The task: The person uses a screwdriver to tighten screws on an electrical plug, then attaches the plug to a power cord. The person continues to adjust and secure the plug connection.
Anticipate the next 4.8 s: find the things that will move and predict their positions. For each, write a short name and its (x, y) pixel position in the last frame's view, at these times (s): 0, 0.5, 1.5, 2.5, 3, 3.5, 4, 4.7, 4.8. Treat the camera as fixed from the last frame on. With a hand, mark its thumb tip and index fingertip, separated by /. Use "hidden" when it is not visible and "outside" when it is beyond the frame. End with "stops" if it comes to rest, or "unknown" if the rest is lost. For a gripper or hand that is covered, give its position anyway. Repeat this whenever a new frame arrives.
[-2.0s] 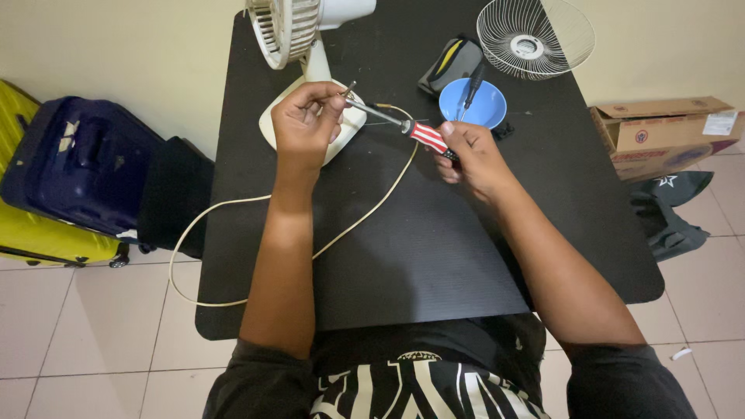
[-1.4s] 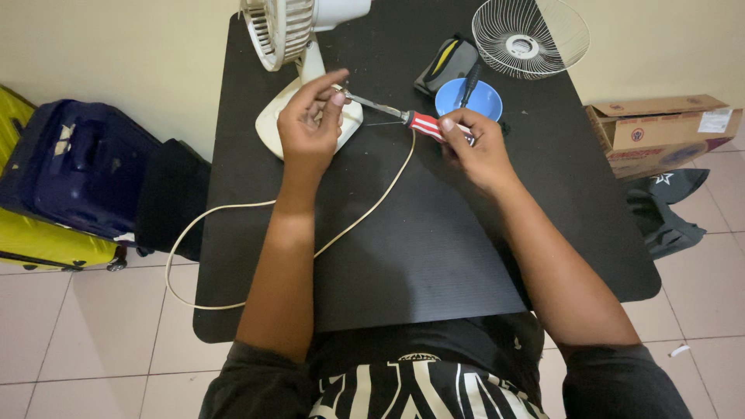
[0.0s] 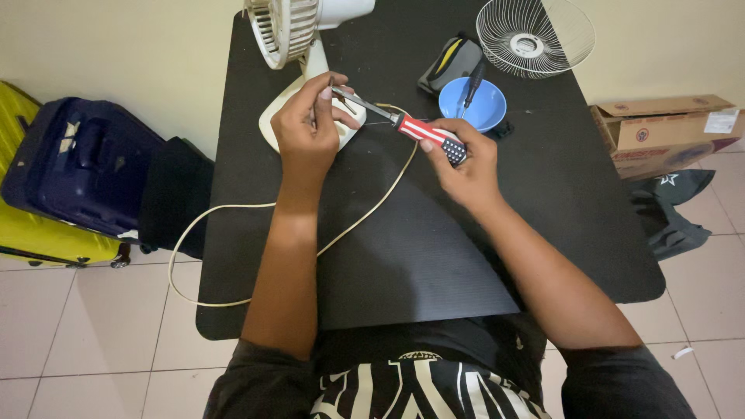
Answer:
screwdriver with stars-and-stripes handle: (411, 127) (402, 132) (449, 122) (521, 98) (516, 109) (512, 105) (513, 107) stops
cream power cord with metal plug pins: (212, 208) (210, 210) (217, 209) (249, 200) (245, 200) (236, 203) stops
black plastic plug casing half: (503, 130) (503, 130) (503, 130) (503, 130) (503, 130) hidden hidden (447, 115) (440, 114)
left hand: (327, 85)/(344, 77) (321, 87)/(336, 74) (342, 97)/(353, 86) (409, 128)/(418, 114) (404, 132)/(411, 97) (396, 129)/(401, 108) (400, 130)/(402, 117) (400, 125)/(404, 118) (395, 124)/(405, 109)
right hand: (423, 142)/(431, 128) (422, 140)/(417, 143) (467, 120)/(467, 128) (533, 107)/(541, 106) (519, 132)/(533, 114) (493, 139)/(505, 112) (505, 123)/(506, 112) (458, 109)/(453, 105) (450, 115)/(446, 105)

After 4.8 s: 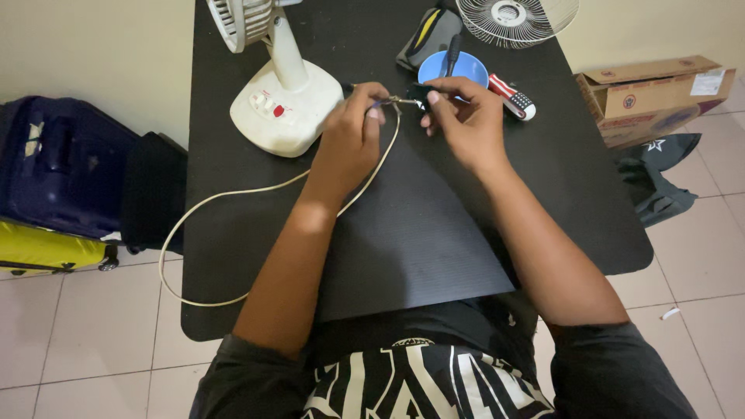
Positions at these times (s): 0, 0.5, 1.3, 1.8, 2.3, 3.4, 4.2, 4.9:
cream power cord with metal plug pins: (205, 200) (207, 183) stops
black plastic plug casing half: (420, 95) (429, 97) (402, 116) (405, 115) (404, 114) (405, 108) (414, 111) (419, 110)
left hand: (373, 109)/(382, 92) (388, 120)/(387, 86) (388, 114)/(389, 105) (388, 116)/(386, 106) (391, 117)/(387, 103) (388, 117)/(387, 93) (391, 117)/(395, 101) (393, 120)/(400, 110)
right hand: (430, 96)/(426, 85) (430, 97)/(434, 82) (414, 116)/(410, 102) (421, 107)/(417, 101) (417, 106)/(410, 105) (428, 100)/(431, 99) (435, 103)/(437, 103) (441, 104)/(445, 105)

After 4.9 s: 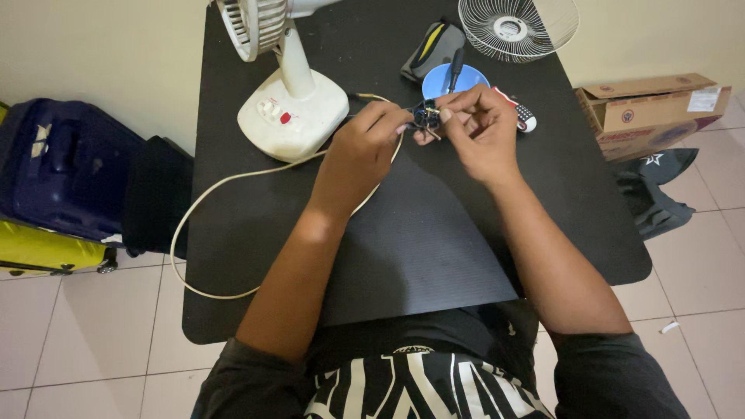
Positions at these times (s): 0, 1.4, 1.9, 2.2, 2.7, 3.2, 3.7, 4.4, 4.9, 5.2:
black plastic plug casing half: (426, 116) (426, 124) (426, 125) (425, 124) (424, 127) (422, 130) (422, 137) (409, 137) stops
left hand: (401, 126)/(407, 116) (408, 135)/(414, 115) (409, 136)/(422, 110) (408, 130)/(415, 107) (405, 132)/(415, 110) (411, 137)/(422, 112) (415, 142)/(427, 120) (411, 129)/(407, 117) (414, 136)/(416, 122) (415, 137)/(414, 118)
right hand: (447, 111)/(451, 112) (447, 117)/(450, 113) (450, 114)/(448, 111) (447, 117)/(449, 115) (442, 122)/(440, 121) (439, 124)/(445, 127) (438, 134)/(443, 135) (430, 136)/(427, 128) (430, 137)/(433, 135) (433, 135)/(435, 130)

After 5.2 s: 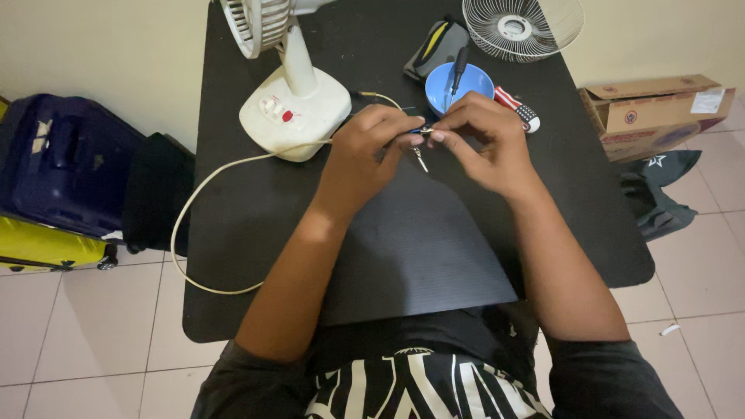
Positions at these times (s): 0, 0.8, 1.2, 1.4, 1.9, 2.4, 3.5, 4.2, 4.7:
black plastic plug casing half: (416, 136) (412, 137) (404, 135) (404, 131) (407, 131) (401, 129) (423, 121) (420, 137) (411, 133)
left hand: (419, 136)/(418, 118) (411, 133)/(416, 122) (418, 139)/(412, 125) (417, 130)/(410, 120) (414, 130)/(413, 115) (412, 129)/(411, 115) (399, 124)/(407, 111) (420, 132)/(415, 120) (414, 133)/(414, 124)
right hand: (436, 134)/(439, 130) (434, 138)/(442, 134) (430, 139)/(435, 134) (427, 137)/(431, 129) (429, 134)/(429, 134) (425, 137)/(425, 129) (449, 120)/(452, 125) (438, 134)/(440, 135) (437, 135)/(438, 130)

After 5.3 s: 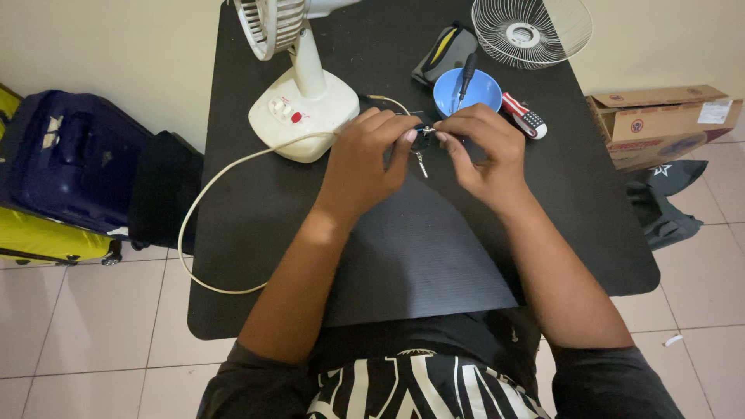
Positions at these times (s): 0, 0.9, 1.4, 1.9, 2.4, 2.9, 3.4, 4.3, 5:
black plastic plug casing half: (421, 136) (420, 136) (419, 136) (420, 138) (412, 139) (413, 139) (387, 120) (399, 127) (410, 129)
left hand: (413, 130)/(418, 122) (409, 130)/(417, 121) (415, 133)/(418, 124) (414, 133)/(416, 126) (423, 142)/(419, 133) (428, 143)/(420, 128) (399, 113)/(394, 110) (405, 122)/(407, 117) (389, 134)/(417, 119)
right hand: (443, 136)/(442, 126) (445, 134)/(444, 124) (440, 136)/(442, 130) (439, 138)/(443, 135) (436, 141)/(444, 139) (437, 142)/(440, 139) (416, 163)/(418, 135) (426, 143)/(428, 134) (438, 135)/(436, 129)

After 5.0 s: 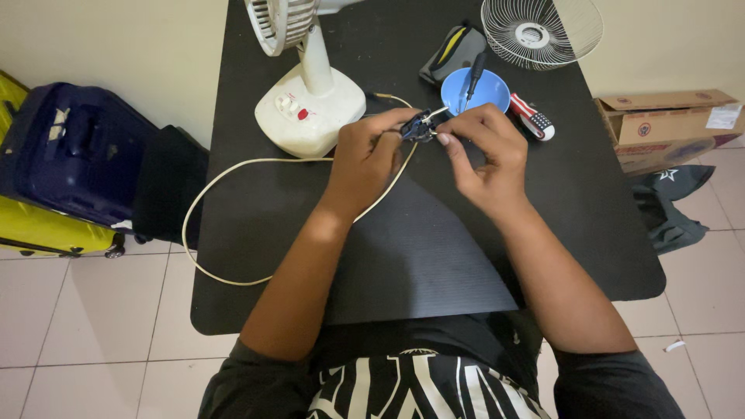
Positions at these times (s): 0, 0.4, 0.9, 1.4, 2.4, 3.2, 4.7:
left hand: (397, 133)/(425, 118) (402, 143)/(430, 111) (413, 135)/(427, 110) (417, 132)/(428, 104) (410, 137)/(418, 110) (415, 133)/(422, 110) (413, 129)/(418, 100)
right hand: (445, 136)/(444, 129) (450, 134)/(450, 125) (441, 146)/(444, 131) (440, 152)/(441, 134) (437, 147)/(437, 132) (431, 152)/(433, 140) (439, 139)/(441, 129)

